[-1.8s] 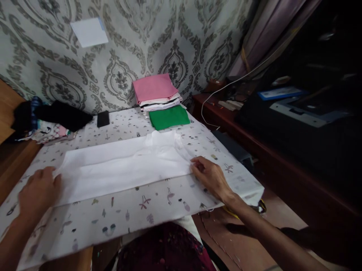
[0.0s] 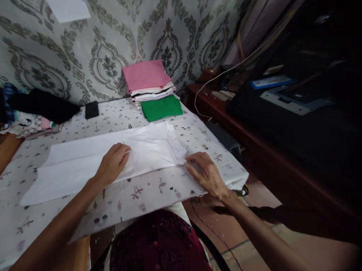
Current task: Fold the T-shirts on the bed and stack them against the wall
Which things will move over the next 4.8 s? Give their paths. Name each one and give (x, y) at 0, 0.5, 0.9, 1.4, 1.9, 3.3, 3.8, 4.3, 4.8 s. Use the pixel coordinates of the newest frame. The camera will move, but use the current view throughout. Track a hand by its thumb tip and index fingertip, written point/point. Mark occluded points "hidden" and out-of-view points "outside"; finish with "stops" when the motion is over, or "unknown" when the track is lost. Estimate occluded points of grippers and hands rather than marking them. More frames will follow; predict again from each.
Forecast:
left hand: (127, 153)/(130, 152) (133, 139)/(133, 136) (156, 139)/(162, 140) (151, 127)/(155, 125) (151, 122)/(151, 122) (142, 147)/(141, 134) (85, 167)/(83, 156) (64, 172)/(64, 161) (63, 171)/(63, 161)
right hand: (186, 164)/(185, 162) (185, 160)/(186, 164) (185, 159)/(187, 164) (187, 159)/(185, 158) (155, 139)/(151, 141) (149, 144)/(147, 135) (150, 144)/(146, 135) (149, 144)/(145, 135) (169, 147)/(163, 143)

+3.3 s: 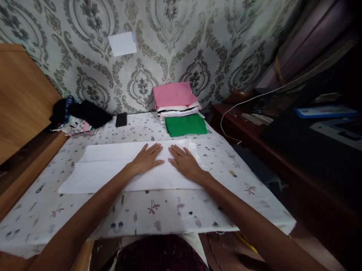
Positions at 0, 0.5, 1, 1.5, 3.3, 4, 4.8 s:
white T-shirt: (136, 166) (136, 166) (136, 166) (136, 166) (145, 166) (161, 164) (163, 164)
left hand: (163, 161)/(162, 148) (110, 171)/(109, 160) (92, 171)/(93, 161) (92, 170)/(93, 161) (112, 145)/(113, 142) (140, 142)/(140, 144) (138, 149)/(140, 151)
right hand: (169, 159)/(168, 150) (170, 160)/(167, 150) (169, 160)/(166, 150) (192, 167)/(185, 162) (92, 183)/(94, 179) (130, 174)/(135, 174) (138, 172)/(135, 165)

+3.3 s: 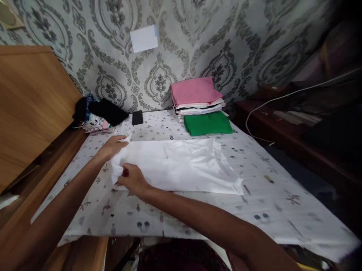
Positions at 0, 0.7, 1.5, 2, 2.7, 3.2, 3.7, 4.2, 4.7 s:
white T-shirt: (170, 166) (186, 165) (189, 165) (186, 165) stops
left hand: (134, 143)/(134, 140) (161, 140)/(161, 143) (161, 148)/(162, 150) (163, 169)/(166, 161) (155, 185)/(159, 184) (155, 197)/(161, 178) (141, 142)/(141, 141) (143, 142)/(141, 142) (136, 175)/(134, 174)
right hand: (118, 181)/(120, 177) (157, 174)/(161, 174) (164, 172)/(159, 165) (171, 166)/(166, 155) (160, 159)/(159, 151) (153, 154)/(152, 146) (145, 160)/(152, 146) stops

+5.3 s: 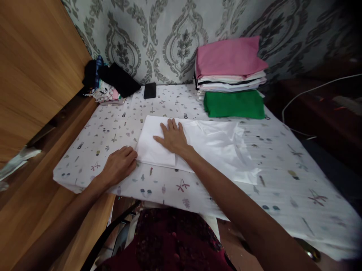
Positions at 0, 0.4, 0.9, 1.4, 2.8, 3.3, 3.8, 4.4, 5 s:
white T-shirt: (195, 147) (195, 147) (193, 147) (192, 145) (221, 150) (219, 152) (231, 149) (223, 150) (222, 150)
left hand: (133, 159)/(134, 160) (126, 162)/(128, 162) (129, 156)/(129, 156) (150, 135)/(142, 137) (220, 99)/(218, 97) (250, 119)/(250, 119) (240, 161)/(243, 147) (219, 147)/(216, 136) (203, 149)/(193, 149)

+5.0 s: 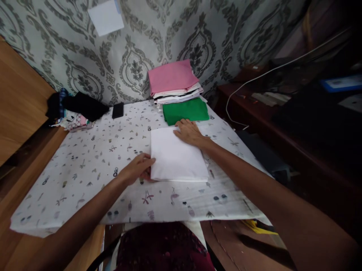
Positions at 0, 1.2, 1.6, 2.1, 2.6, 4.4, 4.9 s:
white T-shirt: (177, 154) (159, 158) (158, 159) (169, 90) (170, 74) stops
black sleeveless top: hidden hidden hidden hidden hidden (111, 107) (52, 117)
left hand: (156, 158)/(152, 159) (130, 157)/(134, 157) (140, 166)/(137, 155) (143, 88)/(143, 74) (154, 80)/(149, 70) unknown
right hand: (175, 130)/(175, 126) (174, 140)/(174, 137) (165, 141)/(165, 138) (188, 81)/(183, 75) (188, 71)/(193, 63) (120, 151)/(121, 135) (222, 120)/(225, 124)

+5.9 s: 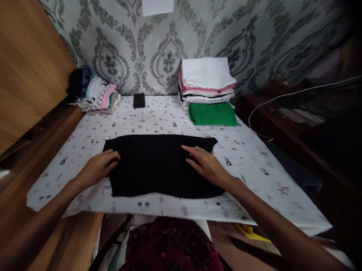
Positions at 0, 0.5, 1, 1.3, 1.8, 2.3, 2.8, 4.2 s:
black sleeveless top: (161, 166) (160, 163) (159, 145) (157, 144) (159, 146) (158, 166) (155, 164) (155, 165)
left hand: (118, 162)/(120, 162) (113, 133)/(111, 135) (116, 107)/(116, 106) (118, 143)/(119, 142) (101, 165)/(104, 164) (94, 199)/(83, 198) (184, 151)/(182, 146) (196, 226)/(203, 208)
right hand: (187, 159)/(180, 148) (184, 155)/(180, 153) (182, 113)/(180, 108) (191, 155)/(187, 149) (219, 166)/(210, 166) (230, 173)/(218, 168) (209, 142)/(210, 141) (226, 184)/(221, 181)

